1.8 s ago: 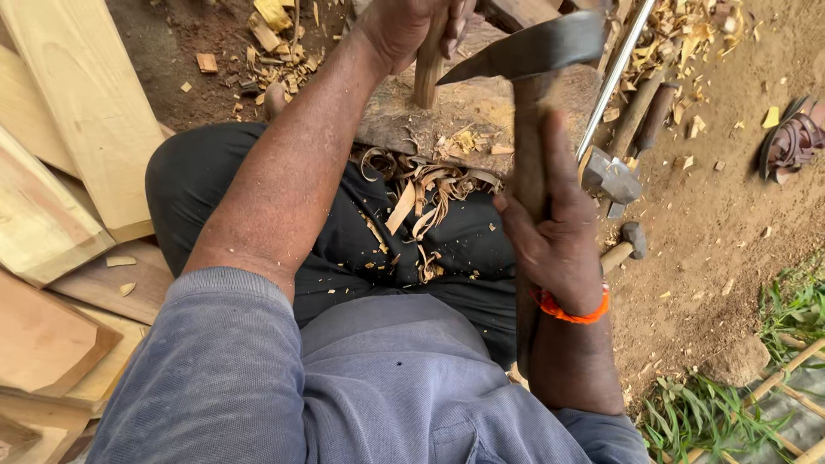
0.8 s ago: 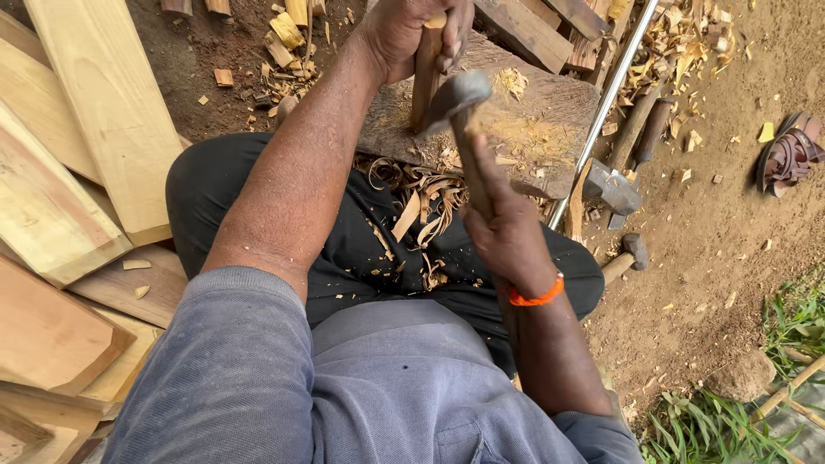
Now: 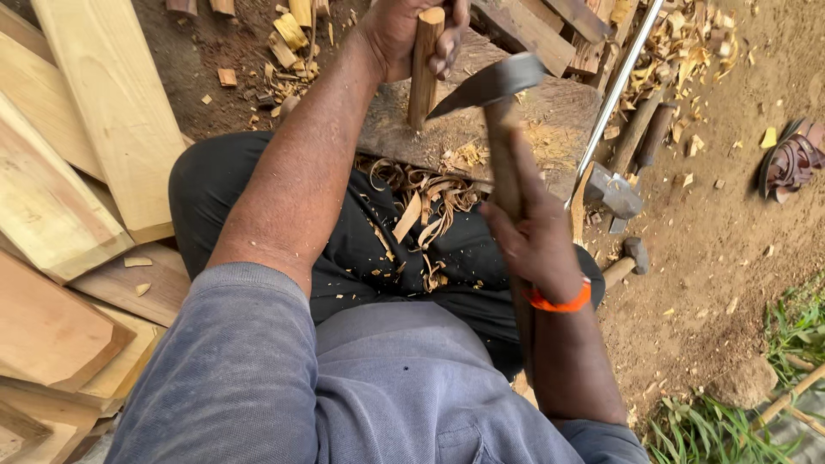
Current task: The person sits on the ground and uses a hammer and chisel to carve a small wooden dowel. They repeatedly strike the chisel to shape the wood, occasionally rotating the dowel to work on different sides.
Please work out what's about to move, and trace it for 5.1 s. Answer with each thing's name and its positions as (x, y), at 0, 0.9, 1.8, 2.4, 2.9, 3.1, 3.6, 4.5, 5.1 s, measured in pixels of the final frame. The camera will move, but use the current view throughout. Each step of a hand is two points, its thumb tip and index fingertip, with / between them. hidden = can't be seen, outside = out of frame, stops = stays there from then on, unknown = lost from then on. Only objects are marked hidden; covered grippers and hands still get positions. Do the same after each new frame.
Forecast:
adze with wooden handle: (505, 168) (528, 159) (498, 174) (483, 188) (497, 175) (511, 170) (535, 179) (528, 176) (595, 159)
brown wooden dowel: (424, 68) (437, 87) (433, 91) (429, 91) (432, 84) (428, 84) (474, 51) (458, 80) (451, 85)
left hand: outside/(456, 20) (489, 23)/(472, 50) (482, 21)/(461, 57) (482, 17)/(462, 46) (476, 12)/(459, 42) (475, 7)/(457, 39) outside/(501, 0) (494, 1)/(487, 45) (490, 35)/(478, 53)
right hand: (486, 208)/(518, 128) (504, 213)/(548, 132) (478, 209)/(508, 133) (469, 213)/(499, 131) (477, 212)/(510, 134) (492, 211)/(530, 134) (508, 202)/(552, 133) (507, 208)/(548, 127) (550, 208)/(633, 117)

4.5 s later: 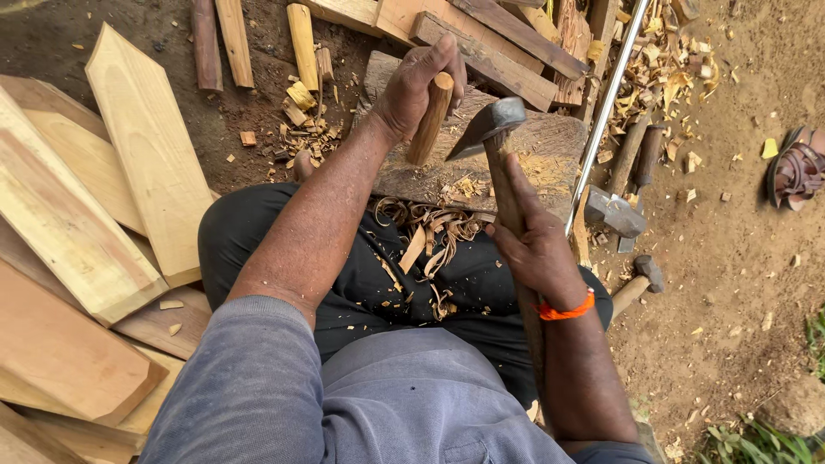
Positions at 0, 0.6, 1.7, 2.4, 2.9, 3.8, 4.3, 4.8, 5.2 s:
adze with wooden handle: (505, 196) (550, 173) (506, 185) (477, 198) (498, 181) (495, 188) (514, 189) (497, 186) (513, 190)
brown wooden dowel: (431, 119) (426, 123) (418, 122) (414, 123) (419, 118) (417, 120) (414, 125) (411, 130) (413, 113)
left hand: (451, 51)/(453, 87) (454, 78)/(446, 94) (440, 64)/(437, 87) (437, 69)/(434, 85) (441, 67)/(434, 80) (453, 65)/(452, 62) unknown
right hand: (491, 228)/(515, 150) (519, 221)/(575, 133) (491, 229)/(519, 147) (466, 232)/(480, 156) (482, 228)/(505, 149) (485, 233)/(505, 161) (493, 235)/(531, 163) (482, 227)/(511, 156) (496, 227)/(525, 152)

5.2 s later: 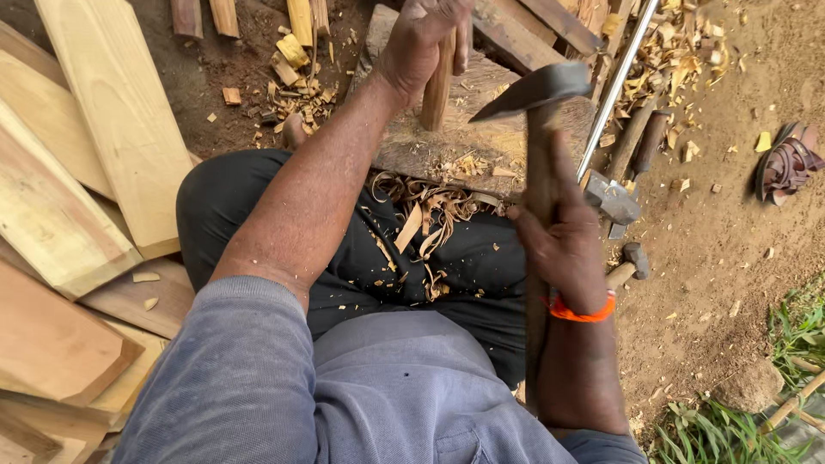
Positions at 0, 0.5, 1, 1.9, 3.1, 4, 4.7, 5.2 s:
adze with wooden handle: (540, 174) (488, 181) (485, 181) (476, 186) (567, 160) (577, 155) (558, 183) (539, 180)
brown wooden dowel: (438, 80) (435, 95) (432, 94) (421, 92) (465, 164) (365, 321) (389, 249) (397, 142)
left hand: (464, 7)/(464, 38) (478, 28)/(463, 44) (476, 30)/(464, 48) (465, 18)/(453, 60) (473, 190)/(458, 171) (393, 314)/(377, 286) (374, 217)/(427, 211) (389, 110)/(403, 103)
right hand: (517, 211)/(559, 133) (480, 212)/(498, 129) (480, 214)/(496, 134) (469, 217)/(487, 138) (538, 195)/(587, 123) (545, 188)/(612, 118) (532, 190)/(592, 128) (512, 191)/(568, 130)

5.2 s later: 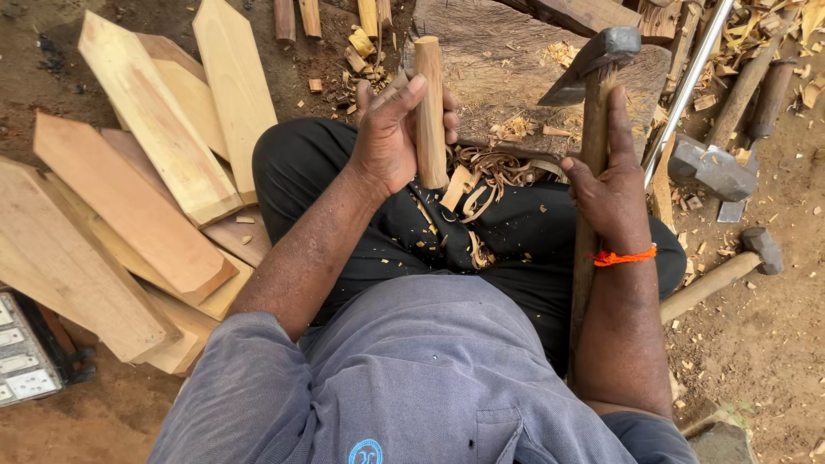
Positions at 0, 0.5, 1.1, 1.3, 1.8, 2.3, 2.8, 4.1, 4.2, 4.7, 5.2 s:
adze with wooden handle: (593, 148) (589, 144) (601, 147) (600, 147) (599, 148) (606, 157) (609, 153) (606, 166) (607, 166) (606, 169) (613, 165)
brown wooden dowel: (429, 113) (447, 71) (462, 37) (475, 35) outside outside outside outside outside outside outside
yellow wooden dowel: (367, 15) (367, 15) (367, 15) (367, 15) (367, 15) (367, 15) (367, 15) outside outside outside outside
left hand: (415, 81)/(436, 80) (459, 30)/(459, 36) (496, 42)/(478, 13) (492, 75)/(479, 47) (431, 31)/outside outside outside outside outside outside outside
right hand: (565, 164)/(620, 89) (562, 162)/(614, 85) (571, 165)/(627, 89) (572, 165)/(628, 90) (570, 166)/(626, 92) (572, 171)/(633, 99) (576, 173)/(644, 101) (576, 179)/(640, 108) (575, 181)/(640, 111) (576, 180)/(639, 110) (581, 176)/(647, 103)

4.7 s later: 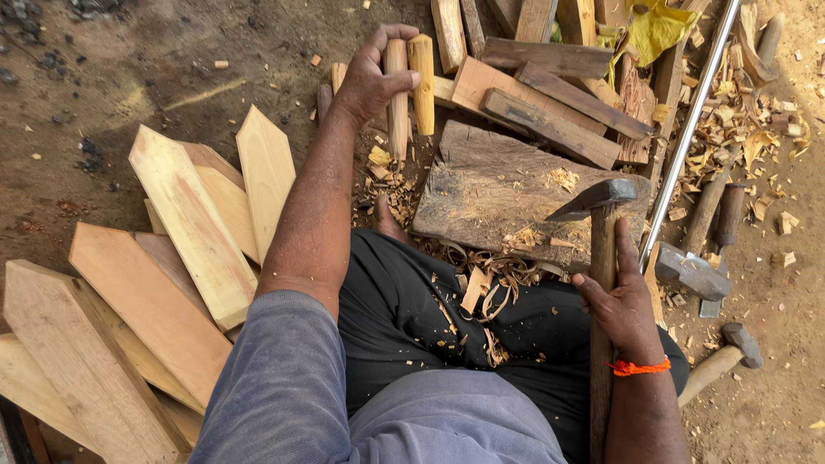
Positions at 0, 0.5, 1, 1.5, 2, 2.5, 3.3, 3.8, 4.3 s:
adze with wooden handle: (602, 268) (607, 265) (551, 246) (627, 205) (483, 192) (608, 280) (609, 253) outside (686, 249)
brown wooden dowel: (397, 99) (379, 113) (422, 142) (419, 143) (409, 127) (532, 151) (546, 180) (546, 189) (545, 180)
yellow wooden dowel: (423, 85) (432, 98) (419, 99) (405, 100) stops
left hand: (416, 82)/(412, 31) (384, 83)/(380, 66) (409, 87)/(408, 94) (411, 91)/(407, 92) (372, 64)/(400, 74) (540, 84)/(541, 101) (571, 122)/(559, 125) (570, 123)/(560, 125) (573, 109)/(562, 112)
right hand: (576, 277)/(624, 218) (580, 274)/(630, 213) (534, 268)/(554, 200) (562, 227)/(659, 110) (466, 223)/(489, 148) (590, 308)/(629, 246) (589, 288)/(628, 230) (733, 315)/outside (629, 298)/(703, 237)

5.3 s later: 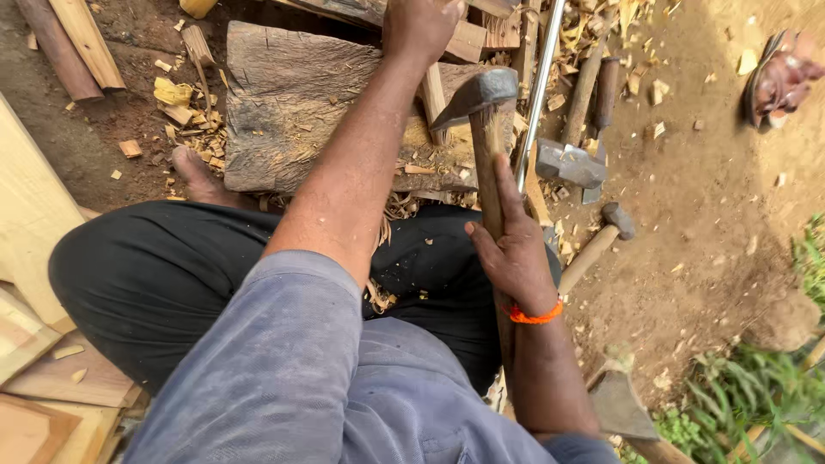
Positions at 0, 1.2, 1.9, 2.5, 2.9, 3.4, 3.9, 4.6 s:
adze with wooden handle: (490, 187) (490, 186) (745, 281) (734, 253) (479, 187) (565, 194) (618, 202) (747, 282)
left hand: (449, 1)/(436, 8) (455, 8)/(437, 9) outside/(435, 6) outside/(432, 10) outside/(440, 8) (450, 10)/(439, 11) (455, 8)/(441, 11) (449, 13)/(439, 11)
right hand: (469, 228)/(497, 157) (478, 229)/(511, 152) (637, 266)/(706, 249) (619, 260)/(770, 209) (468, 231)/(496, 159) (545, 238)/(591, 183) (544, 248)/(645, 176) (592, 268)/(668, 224)

